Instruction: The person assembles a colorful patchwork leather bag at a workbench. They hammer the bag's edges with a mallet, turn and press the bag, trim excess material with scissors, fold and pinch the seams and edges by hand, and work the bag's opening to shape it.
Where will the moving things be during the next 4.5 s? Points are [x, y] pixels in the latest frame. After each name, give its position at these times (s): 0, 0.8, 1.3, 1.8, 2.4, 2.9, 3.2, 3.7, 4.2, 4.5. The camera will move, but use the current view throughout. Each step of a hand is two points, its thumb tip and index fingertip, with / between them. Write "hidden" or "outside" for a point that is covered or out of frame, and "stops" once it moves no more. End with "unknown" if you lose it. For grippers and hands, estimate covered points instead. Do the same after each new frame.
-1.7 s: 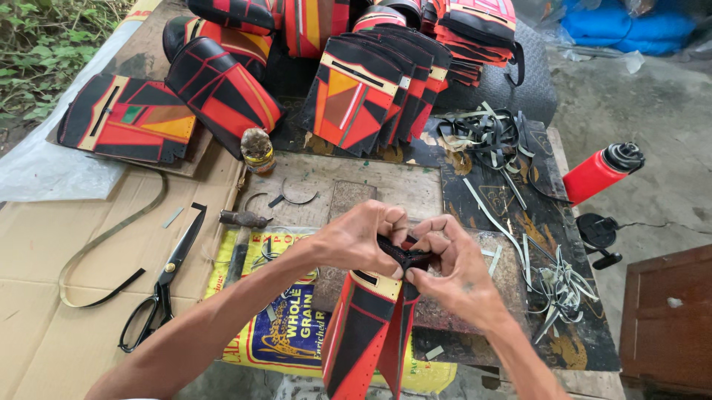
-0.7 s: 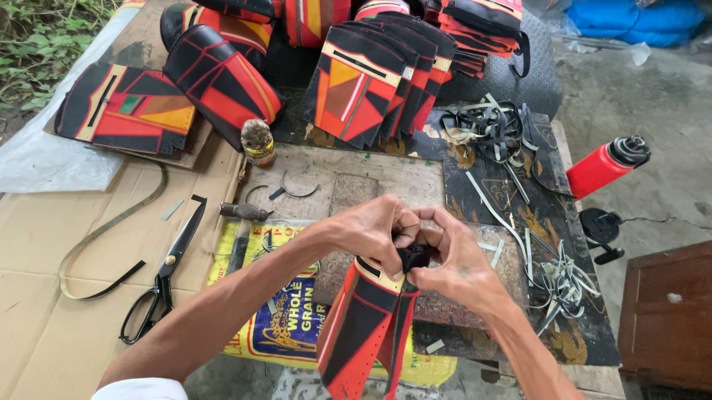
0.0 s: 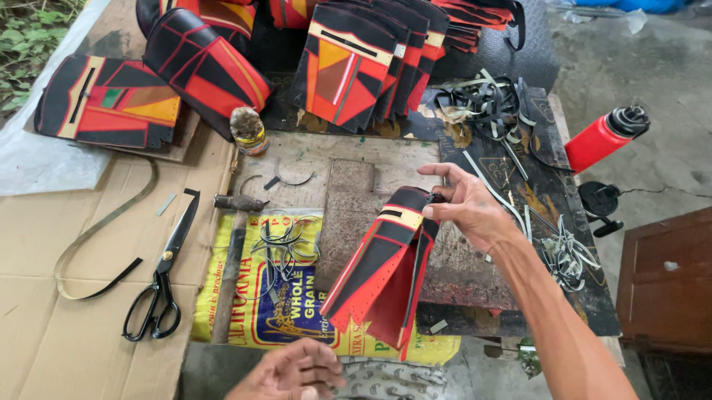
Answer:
red and black patchwork leather bag: [387, 264] [390, 223] [396, 231] stops
left hand: [318, 382]/[338, 347] [367, 264]/[370, 245] [379, 276]/[383, 253] [391, 282]/[390, 257] [393, 282]/[392, 257] [398, 288]/[392, 258] [395, 288]/[389, 258] [398, 287]/[391, 258] [395, 289]/[390, 261] [394, 289]/[391, 264]
right hand: [424, 216]/[419, 171] [425, 258]/[422, 219] [407, 283]/[423, 226] [408, 288]/[429, 230] [408, 288]/[432, 231] [416, 280]/[434, 232] [410, 283]/[434, 234] [411, 279]/[439, 222] [411, 272]/[435, 220] [412, 269]/[438, 216]

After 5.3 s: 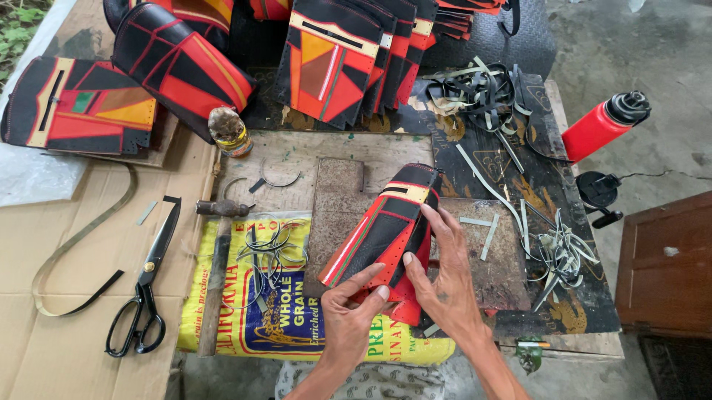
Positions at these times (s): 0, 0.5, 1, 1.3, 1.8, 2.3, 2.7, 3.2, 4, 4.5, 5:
red and black patchwork leather bag: [387, 239] [387, 238] [387, 241] [386, 242] [388, 247] [387, 247] [386, 249] [383, 251] [384, 255] [381, 254] [384, 247]
left hand: [385, 292]/[382, 265] [383, 291]/[382, 265] [387, 293]/[389, 269] [364, 320]/[375, 298] [402, 229]/[410, 175] [401, 231]/[408, 174] [408, 223]/[409, 186] [407, 223]/[406, 188] [416, 210]/[421, 182] [413, 207]/[413, 177] [341, 341]/[331, 334]
right hand: [408, 253]/[426, 204] [414, 239]/[424, 205] [411, 240]/[450, 181] [414, 239]/[427, 166] [417, 234]/[425, 174] [411, 236]/[425, 175] [425, 224]/[426, 177] [419, 225]/[425, 177] [421, 228]/[426, 174] [421, 220]/[419, 165] [425, 212]/[423, 169]

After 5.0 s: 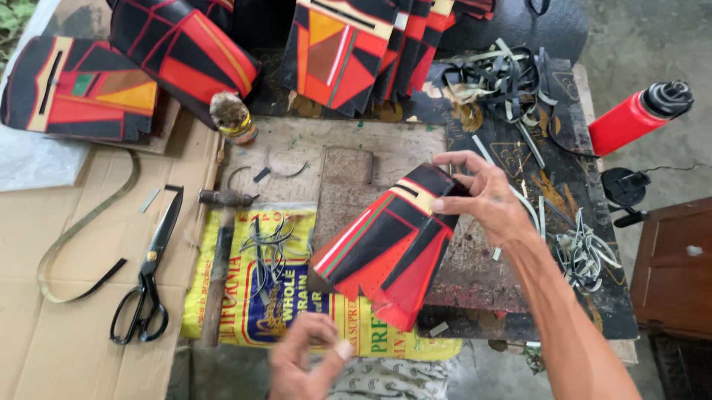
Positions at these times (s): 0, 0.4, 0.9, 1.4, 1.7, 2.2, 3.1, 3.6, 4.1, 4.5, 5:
red and black patchwork leather bag: [392, 244] [401, 253] [403, 261] [397, 216] [403, 199] [391, 208] stops
tangled bunch of thin leather strips: [269, 247] [269, 247] [269, 247] [269, 247] [269, 247] [269, 247] [269, 247] [223, 226] [208, 213] [242, 208] [222, 195]
hammer with wooden handle: [225, 228] [225, 228] [225, 228] [225, 228] [225, 228] [225, 228] [222, 213] [221, 207] stops
left hand: [345, 337]/[334, 330] [390, 288]/[380, 282] [389, 284]/[382, 286] [399, 263]/[401, 261] [403, 257]/[406, 251] [251, 260]/[232, 239] [226, 254]/[224, 248] [161, 213]/[170, 199] [153, 208]/[162, 193] [231, 215]/[228, 198] [250, 222]/[238, 206]
right hand: [437, 208]/[436, 161] [467, 215]/[455, 191] [505, 219]/[483, 199] [485, 189]/[477, 151] [502, 185]/[492, 148] [487, 206]/[498, 183] [374, 253]/[364, 241] [302, 248]/[287, 201] [312, 235]/[303, 215] [317, 182]/[304, 165] [297, 203]/[298, 197]

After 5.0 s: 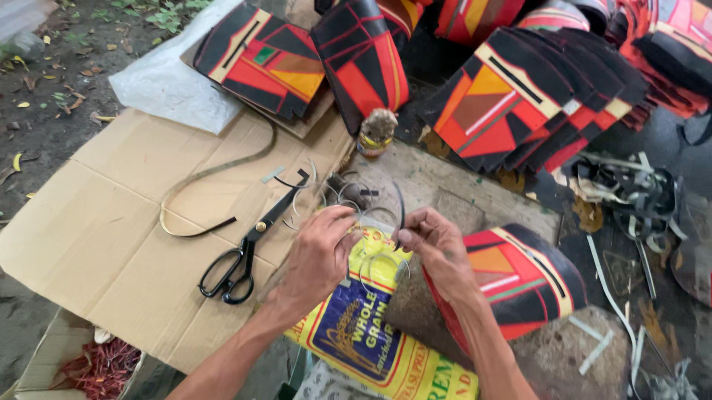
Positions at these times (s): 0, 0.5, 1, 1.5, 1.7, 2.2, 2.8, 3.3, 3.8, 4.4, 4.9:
red and black patchwork leather bag: [510, 283] [510, 283] [554, 265] [502, 276] [501, 287] [493, 278] [489, 278] [489, 261] [468, 247] [466, 242] [472, 245]
short curved black leather strip: [402, 211] [387, 261] [447, 264] [453, 308] [455, 326] [461, 373] hidden hidden hidden hidden hidden
left hand: [357, 236]/[352, 217] [383, 268]/[386, 277] [449, 251]/[452, 260] [440, 224]/[435, 234] [444, 211]/[439, 214] [440, 384]/[450, 389] [451, 388]/[460, 387] [445, 356]/[455, 306] [456, 297]/[457, 277] [478, 260]/[473, 251] [477, 265]/[471, 245]
right hand: [400, 234]/[402, 228] [555, 354]/[554, 338] [610, 325]/[627, 310] [522, 340]/[575, 348] [515, 342]/[542, 303] [490, 345]/[520, 294] [491, 350]/[521, 314] [487, 338]/[513, 320] [479, 338]/[499, 329] [444, 351]/[448, 327] [442, 329]/[447, 297]

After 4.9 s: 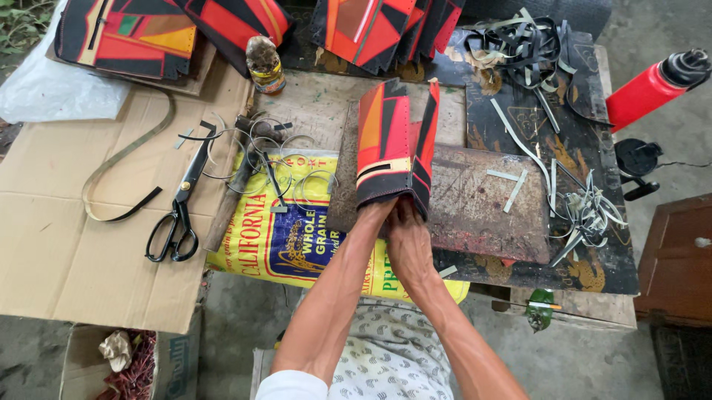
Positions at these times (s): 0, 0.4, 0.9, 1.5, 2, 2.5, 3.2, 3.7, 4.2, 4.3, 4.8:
left hand: [411, 165]/[404, 151] [408, 169]/[398, 161] [403, 183]/[403, 175] [400, 194]/[396, 182] [398, 191]/[394, 180] [398, 191]/[394, 177] [398, 185]/[392, 172] [394, 184]/[386, 168] [394, 167]/[389, 158] [394, 162]/[388, 154] [396, 160]/[389, 152]
right hand: [396, 231]/[391, 202] [395, 228]/[390, 210] [396, 247]/[389, 218] [399, 250]/[388, 220] [397, 251]/[388, 219] [394, 250]/[387, 221] [389, 240]/[383, 222] [388, 241]/[381, 218] [384, 238]/[380, 216] [384, 235]/[379, 211] [385, 237]/[383, 199]

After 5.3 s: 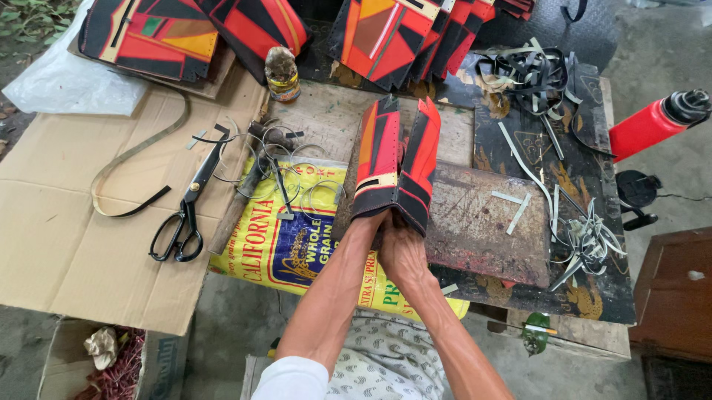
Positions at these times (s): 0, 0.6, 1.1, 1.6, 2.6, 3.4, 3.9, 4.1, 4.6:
red and black patchwork leather bag: [396, 163] [410, 177] [402, 202] [396, 195] [424, 200] [424, 213] [428, 221] stops
left hand: [405, 173]/[397, 165] [412, 155]/[428, 134] [370, 198]/[380, 186] [367, 197]/[382, 179] [403, 257]/[409, 238] [375, 246]/[379, 213] [374, 255]/[381, 243] [374, 254]/[376, 238] [377, 246]/[377, 221]
right hand: [389, 237]/[389, 213] [386, 255]/[385, 245] [402, 283]/[384, 246] [374, 205]/[401, 174] [486, 206]/[485, 195] [477, 183]/[470, 185] [486, 195]/[479, 189] [486, 197]/[478, 192] [481, 196]/[473, 187]

